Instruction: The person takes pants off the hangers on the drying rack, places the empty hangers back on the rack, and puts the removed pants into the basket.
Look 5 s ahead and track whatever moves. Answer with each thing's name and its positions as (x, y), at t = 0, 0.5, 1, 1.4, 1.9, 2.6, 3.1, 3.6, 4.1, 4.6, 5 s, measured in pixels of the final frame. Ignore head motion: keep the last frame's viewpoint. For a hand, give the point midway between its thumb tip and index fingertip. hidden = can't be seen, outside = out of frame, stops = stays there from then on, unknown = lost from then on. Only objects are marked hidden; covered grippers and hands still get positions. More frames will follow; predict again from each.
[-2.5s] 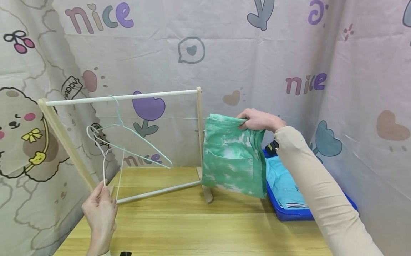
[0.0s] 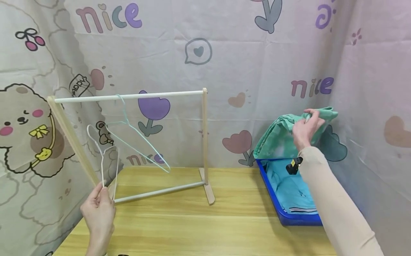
green tie-dye pants: (288, 135) (288, 148) (288, 161) (291, 175) (293, 179) (299, 178) (300, 179) (299, 180) stops
white wire hanger: (109, 166) (109, 166) (110, 166) (111, 165) (114, 166) (113, 167) (112, 167) (113, 166) (108, 164) (105, 158) (105, 153)
left hand: (98, 185) (98, 186) (98, 185) (97, 184) (101, 184) (100, 186) (99, 186) (99, 186) (96, 185) (94, 180) (93, 176)

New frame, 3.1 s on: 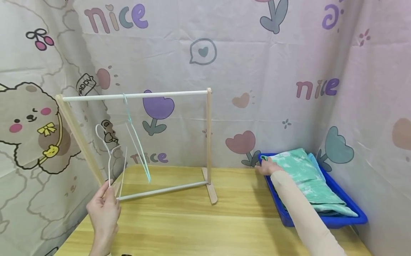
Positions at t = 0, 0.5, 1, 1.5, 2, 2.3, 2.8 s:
white wire hanger: (117, 165) (117, 164) (112, 162) (110, 156) (110, 151) (109, 150) (103, 139)
left hand: (104, 184) (103, 184) (101, 183) (99, 177) (98, 173) (97, 171) (91, 161)

